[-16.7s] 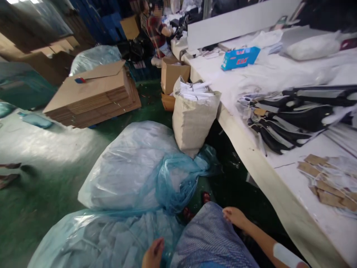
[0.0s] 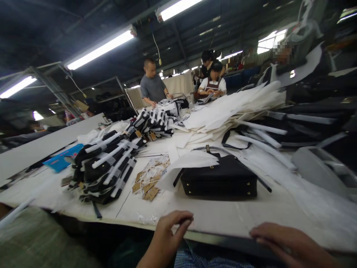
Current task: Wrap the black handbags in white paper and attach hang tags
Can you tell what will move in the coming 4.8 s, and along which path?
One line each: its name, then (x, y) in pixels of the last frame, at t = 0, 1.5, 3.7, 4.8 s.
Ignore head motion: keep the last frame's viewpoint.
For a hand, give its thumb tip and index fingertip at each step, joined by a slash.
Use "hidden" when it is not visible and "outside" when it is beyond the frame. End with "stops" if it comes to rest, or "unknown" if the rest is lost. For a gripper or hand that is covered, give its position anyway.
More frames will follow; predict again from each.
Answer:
black handbag: (219, 177) (222, 187) (211, 166) (211, 166)
white wrapping paper: (187, 164) (187, 164) (238, 75) (246, 98)
left hand: (189, 223)/(193, 217) (211, 212)/(214, 193) unknown

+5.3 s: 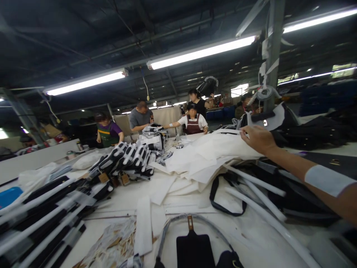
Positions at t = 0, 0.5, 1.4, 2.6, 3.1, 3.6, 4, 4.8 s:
black handbag: (195, 258) outside outside hidden outside stops
translucent white paper sheet: (229, 134) (230, 255) outside outside outside outside outside outside
right hand: (242, 132)/(243, 132) outside outside outside outside outside outside outside

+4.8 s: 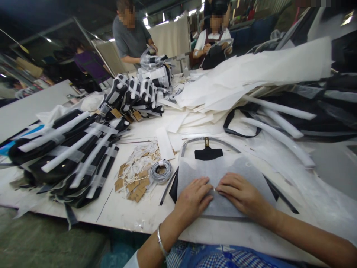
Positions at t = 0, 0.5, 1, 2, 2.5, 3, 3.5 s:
left hand: (211, 197)/(213, 189) (212, 197)/(213, 187) (212, 197)/(212, 188) (212, 198)/(212, 188) (206, 197)/(207, 180) stops
right hand: (223, 191)/(216, 190) (227, 193)/(216, 190) (227, 193)/(214, 189) (221, 193)/(212, 183) (221, 192)/(212, 176) (227, 195)/(215, 189) (226, 194)/(217, 189)

